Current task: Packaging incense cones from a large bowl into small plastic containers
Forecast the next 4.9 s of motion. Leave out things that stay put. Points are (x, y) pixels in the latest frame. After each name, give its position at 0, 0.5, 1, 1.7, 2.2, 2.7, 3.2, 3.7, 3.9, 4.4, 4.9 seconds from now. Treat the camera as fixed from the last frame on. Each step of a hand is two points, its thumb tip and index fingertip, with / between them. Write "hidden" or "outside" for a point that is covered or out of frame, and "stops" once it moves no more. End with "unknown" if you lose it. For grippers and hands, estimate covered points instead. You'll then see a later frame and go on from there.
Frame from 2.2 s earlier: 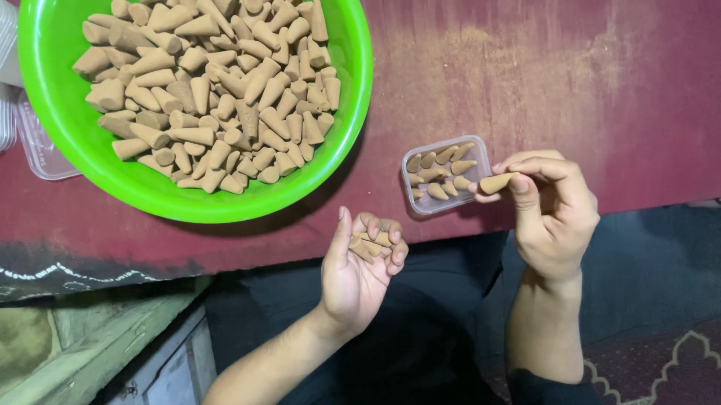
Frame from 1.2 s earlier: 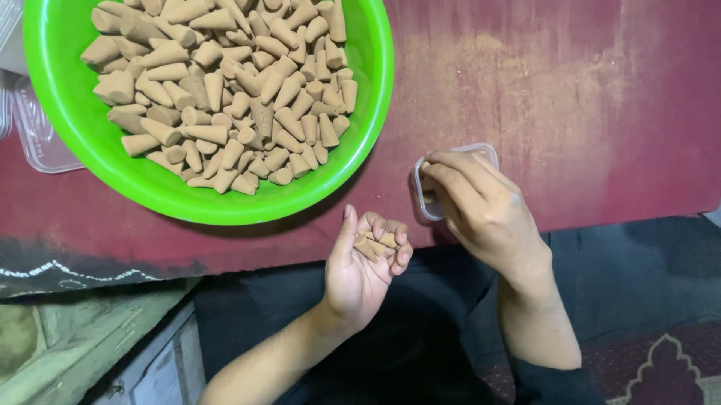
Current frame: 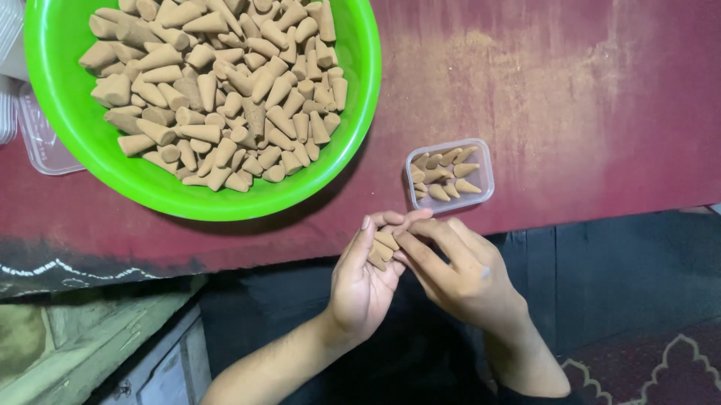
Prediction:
tan incense cone: (388, 239) (465, 209) (450, 165) (436, 161) stops
tan incense cone: hidden hidden hidden hidden hidden (412, 248) (442, 238) (470, 228) (488, 221) (468, 200) (432, 190)
left hand: (366, 216)/(399, 222) (374, 208)/(388, 214) (425, 178)/(423, 169) (425, 163)/(423, 172) (409, 197)/(415, 180) (399, 270)/(434, 204) (429, 237)/(436, 189) (411, 188)/(396, 162) (416, 184)/(405, 151) (429, 168)/(430, 161) (426, 165)/(426, 160)
right hand: (400, 245)/(393, 231) (483, 216)/(481, 199) (463, 173)/(466, 164) (442, 171)/(438, 172) (424, 244)/(423, 227) (420, 262)/(399, 259) (417, 252)/(422, 240) (471, 229)/(486, 224) (490, 222)/(505, 217) (474, 203)/(478, 201) (439, 193)/(432, 196)

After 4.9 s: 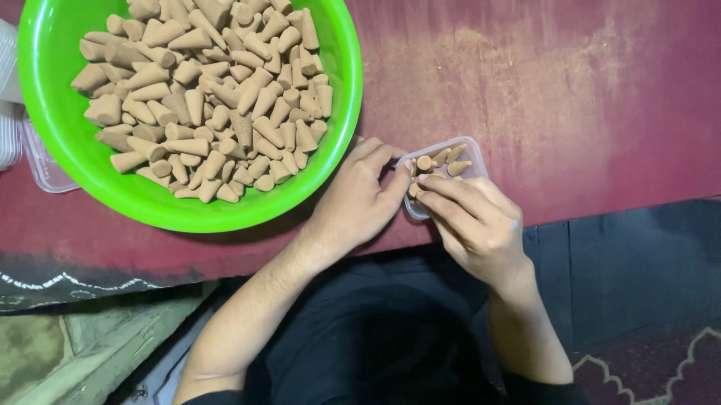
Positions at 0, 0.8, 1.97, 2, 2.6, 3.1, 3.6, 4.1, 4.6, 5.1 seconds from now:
tan incense cone: hidden (378, 197) (468, 189) (478, 191) (435, 175) (424, 173) (422, 174) stops
left hand: (411, 165)/(412, 160) (366, 200)/(381, 182) (432, 230)/(424, 190) (431, 230)/(423, 191) (424, 223)/(420, 191) (422, 218)/(416, 190) (424, 217)/(417, 191) (425, 222)/(419, 190) (295, 150)/(283, 132) (238, 114)/(253, 104)
right hand: (423, 193)/(415, 196) (436, 196)/(423, 194) (469, 201)/(480, 197) (473, 204)/(487, 201) (438, 181)/(445, 175) (427, 175)/(427, 179) (430, 179)/(423, 180) (440, 179)/(425, 178) (496, 197)/(498, 193) (475, 234)/(470, 228)

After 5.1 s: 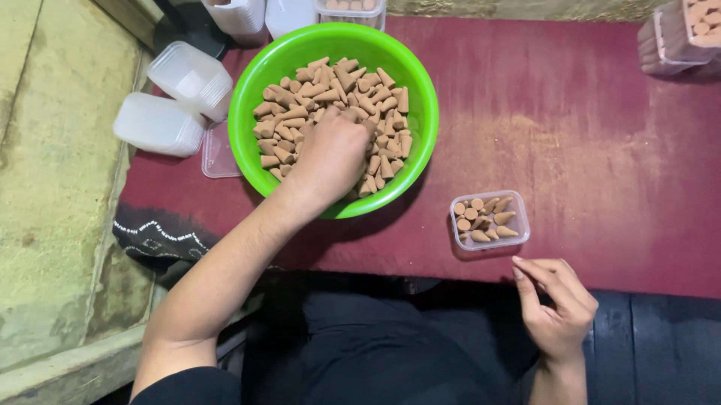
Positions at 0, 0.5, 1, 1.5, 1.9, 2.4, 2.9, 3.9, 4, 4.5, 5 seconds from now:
tan incense cone: hidden hidden (493, 250) (525, 220) (501, 217) (481, 226) (483, 227) (480, 219) stops
tan incense cone: hidden hidden hidden (457, 189) (456, 200) (455, 198) (449, 208) (446, 208) (446, 209) (442, 206) (451, 204)
left hand: (349, 144)/(360, 140) (353, 159)/(372, 138) (482, 245)/(495, 241) (443, 191)/(458, 182) (443, 195)/(460, 187) (448, 203)/(457, 195) (444, 215)/(449, 203) (441, 216)/(438, 206) (442, 219)/(438, 206) (439, 217)/(437, 203) (447, 213)/(449, 197)
right hand: (520, 267)/(517, 261) (497, 279)/(495, 270) (484, 261)/(504, 254) (525, 224)/(537, 219) (504, 223)/(511, 216) (479, 233)/(477, 226) (480, 231)/(484, 226) (483, 221)/(480, 212) (490, 221)/(489, 211) (468, 230)/(461, 221) (476, 227)/(478, 209)

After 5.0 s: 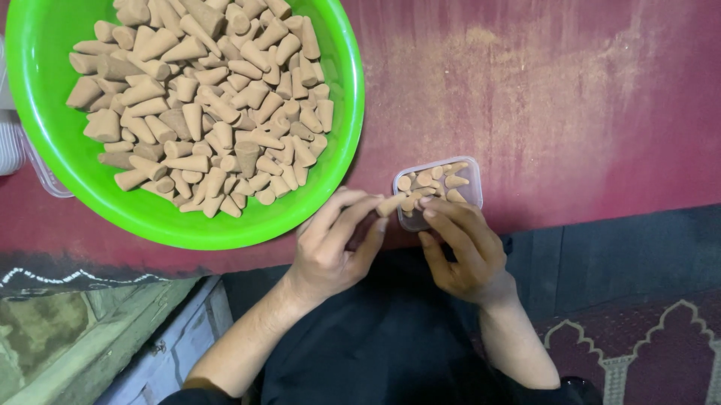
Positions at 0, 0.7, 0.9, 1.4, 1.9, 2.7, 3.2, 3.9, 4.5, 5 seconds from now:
tan incense cone: (425, 222) (427, 235) (426, 237) (425, 239) (485, 221) (457, 208) (442, 204) hidden hidden hidden
left hand: (387, 215)/(386, 199) (429, 188)/(433, 177) (434, 190)/(428, 177) (420, 190)/(425, 182) (421, 191)/(423, 184) (434, 203)/(436, 198) (425, 217)/(425, 219) (417, 225)/(423, 208) (410, 222)/(414, 207) (342, 198)/(332, 190)
right hand: (422, 227)/(423, 210) (419, 225)/(427, 220) (421, 230)/(428, 224) (425, 238)/(426, 228) (470, 220)/(491, 212) (455, 211)/(458, 212) (443, 217)/(444, 209) (422, 212)/(424, 201) (423, 200)/(417, 195) (497, 183)/(495, 181)

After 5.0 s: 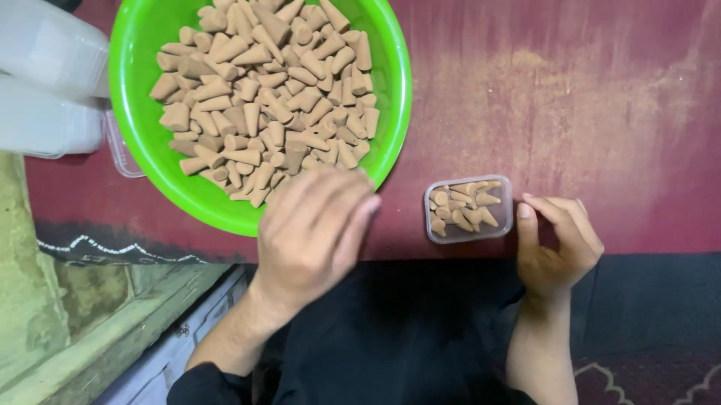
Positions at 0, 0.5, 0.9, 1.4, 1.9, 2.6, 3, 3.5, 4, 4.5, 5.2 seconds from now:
tan incense cone: hidden hidden hidden hidden hidden (469, 226) (519, 230) (540, 220) (523, 225) (490, 218) (480, 212)
tan incense cone: hidden hidden hidden hidden hidden hidden (497, 215) (480, 171) (467, 135) stops
left hand: (377, 197)/(369, 189) (341, 167)/(357, 125) (353, 171)/(357, 137) (343, 164)/(337, 117) (336, 144)/(330, 97) (476, 235)/(481, 217) (517, 229)/(520, 208) (496, 143)/(498, 130) (477, 205)/(484, 171) (471, 204)/(483, 178) (467, 229)/(467, 216)
right hand: (528, 200)/(527, 198) (519, 205)/(517, 201) (516, 204)/(514, 200) (516, 204)/(511, 199) (517, 204)/(515, 195) (528, 246)/(534, 236) (522, 240)/(536, 232) (547, 222)/(562, 215) (521, 228)/(543, 225) (488, 227)/(497, 220) (480, 213)/(484, 217)

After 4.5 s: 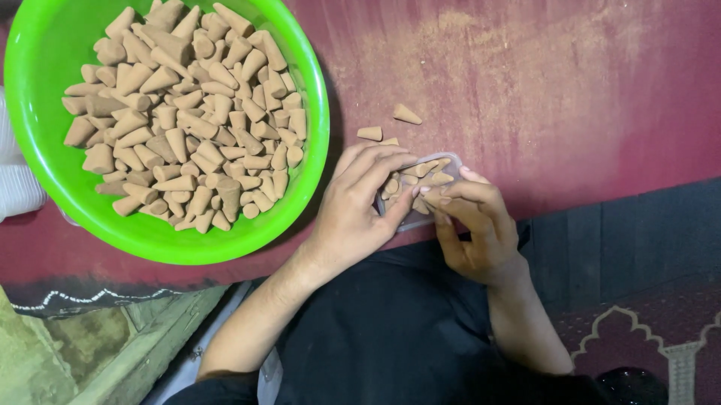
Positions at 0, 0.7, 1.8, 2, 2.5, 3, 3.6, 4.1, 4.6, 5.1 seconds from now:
tan incense cone: (435, 198) (427, 193) (405, 200) (401, 203) hidden hidden hidden hidden hidden hidden
tan incense cone: (407, 114) (407, 114) (407, 114) (407, 114) (407, 114) (407, 114) (407, 114) (407, 114) (401, 116) (421, 195)
left hand: (415, 187)/(418, 159) (413, 214)/(411, 201) (399, 234)/(396, 215) (388, 197)/(391, 168) (402, 187)/(400, 155) (393, 202)/(398, 176) (395, 218)/(391, 196) (400, 222)/(389, 184) (404, 226)/(383, 191) (402, 220)/(391, 181)
right hand: (436, 207)/(441, 200) (427, 195)/(431, 198) (404, 215)/(400, 204) (405, 221)/(399, 209) (406, 221)/(401, 211) (415, 196)/(422, 172) (393, 207)/(393, 182) (411, 196)/(410, 173) (391, 123)/(386, 111) (419, 199)/(425, 194)

